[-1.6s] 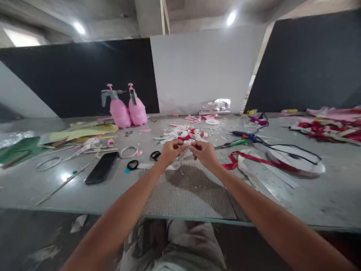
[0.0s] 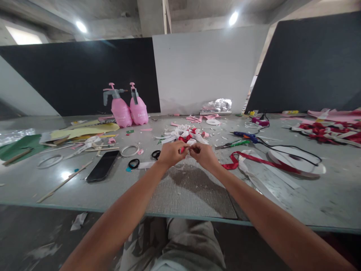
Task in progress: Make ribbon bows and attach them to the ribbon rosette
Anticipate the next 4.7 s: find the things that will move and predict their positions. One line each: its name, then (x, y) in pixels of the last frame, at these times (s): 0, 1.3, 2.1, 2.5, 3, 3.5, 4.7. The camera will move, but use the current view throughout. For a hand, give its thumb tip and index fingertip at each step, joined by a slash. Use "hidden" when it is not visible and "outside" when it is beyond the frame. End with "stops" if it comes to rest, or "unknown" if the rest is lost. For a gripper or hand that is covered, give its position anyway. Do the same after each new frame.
white printed ribbon: (185, 157) (185, 151) (197, 144) (203, 141) (199, 154) (203, 130) (192, 137)
left hand: (187, 149)/(190, 147) (182, 140)/(183, 145) (192, 150)/(185, 155) (189, 149)/(183, 153) (191, 147)/(188, 150) (195, 125)/(191, 137) (188, 131)/(188, 132)
right hand: (190, 151)/(190, 152) (189, 149)/(189, 152) (214, 126)/(205, 130) (231, 121)/(219, 125) (213, 127)/(208, 126) (228, 121)/(223, 133) (201, 137)/(203, 140)

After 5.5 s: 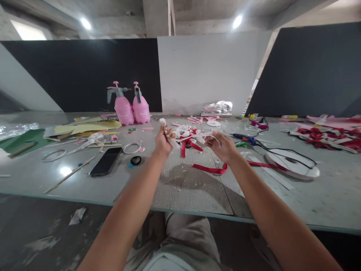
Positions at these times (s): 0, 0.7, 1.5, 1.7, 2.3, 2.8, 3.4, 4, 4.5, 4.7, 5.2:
white printed ribbon: (176, 139) (184, 147) (192, 143) (193, 139) (195, 138) (195, 137) (199, 139) (202, 141) (201, 144) (195, 150) (197, 143)
left hand: (164, 122)/(166, 131) (183, 126)/(180, 126) (190, 131)/(188, 134) (192, 133)/(192, 137) (192, 133)/(190, 140) (190, 132)/(187, 137) (191, 133)/(187, 138) (199, 144)/(199, 143) (199, 142)/(198, 140) (198, 141)/(196, 140) (191, 139)/(192, 139)

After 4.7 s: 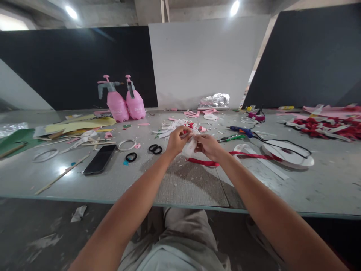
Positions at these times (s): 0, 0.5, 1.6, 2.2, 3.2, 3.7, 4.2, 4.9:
white printed ribbon: (190, 145) (192, 137) (188, 126) (191, 131) (190, 136) (189, 132) (189, 133) (194, 131)
left hand: (193, 135)/(191, 134) (186, 133)/(187, 133) (180, 126)/(179, 129) (188, 130)/(190, 135) (195, 139)/(194, 136) (190, 131)/(188, 135) (193, 134)/(192, 137) (192, 135)/(192, 136)
right hand: (191, 134)/(193, 140) (195, 134)/(195, 136) (199, 135)/(198, 130) (196, 133)/(195, 134) (193, 133)/(195, 136) (191, 134)/(193, 138) (193, 135)/(193, 136) (197, 134)/(198, 136)

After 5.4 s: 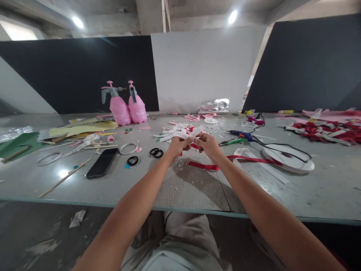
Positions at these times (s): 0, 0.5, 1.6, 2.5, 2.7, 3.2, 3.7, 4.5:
white printed ribbon: (193, 137) (192, 135) (189, 146) (190, 142) (190, 141) (189, 144) (191, 142) (189, 139)
left hand: (194, 138)/(192, 142) (190, 135)/(189, 139) (189, 137)/(185, 146) (185, 134)/(183, 140) (188, 136)/(186, 138) (188, 134)/(187, 137) (191, 137)/(187, 139) (187, 133)/(184, 137)

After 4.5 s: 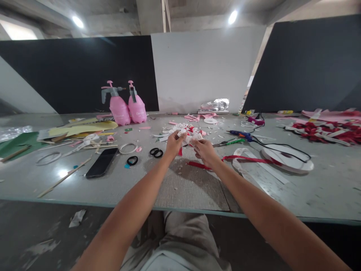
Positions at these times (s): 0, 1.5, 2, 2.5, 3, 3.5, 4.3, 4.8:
white printed ribbon: (189, 139) (192, 135) (192, 138) (192, 139) (193, 139) (189, 138) (192, 136) (194, 134)
left hand: (187, 133)/(184, 137) (193, 140)/(193, 131) (195, 139)/(197, 131) (192, 137)/(193, 130) (191, 135)/(188, 134) (189, 135)/(187, 132) (193, 144)/(192, 128) (194, 141)/(195, 126)
right hand: (191, 138)/(195, 145) (194, 136)/(200, 143) (192, 139)/(198, 145) (195, 135)/(195, 140) (198, 135)/(199, 134) (192, 140)/(190, 137) (194, 139)/(194, 134) (200, 135)/(199, 129)

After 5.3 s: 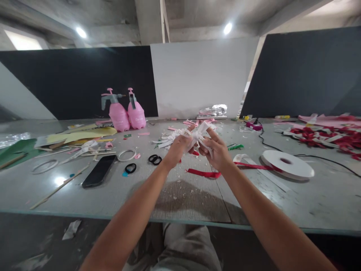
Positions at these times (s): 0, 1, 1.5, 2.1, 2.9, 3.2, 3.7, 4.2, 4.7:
white printed ribbon: (196, 136) (191, 164) (190, 169) (189, 179) (195, 182) (194, 183) (188, 181) (192, 184) (198, 186)
left hand: (193, 138)/(197, 131) (192, 177)/(182, 147) (179, 175)/(183, 154) (195, 192)/(179, 157) (192, 198)/(188, 162) (185, 202)/(189, 168) (189, 188)/(188, 169) (195, 198)/(186, 166) (184, 188)/(190, 175)
right hand: (203, 142)/(199, 128) (198, 171)/(196, 150) (207, 176)/(199, 154) (194, 180)/(190, 172) (206, 183)/(198, 161) (207, 185)/(198, 164) (198, 191)/(190, 177) (197, 189)/(190, 170) (204, 188)/(196, 162)

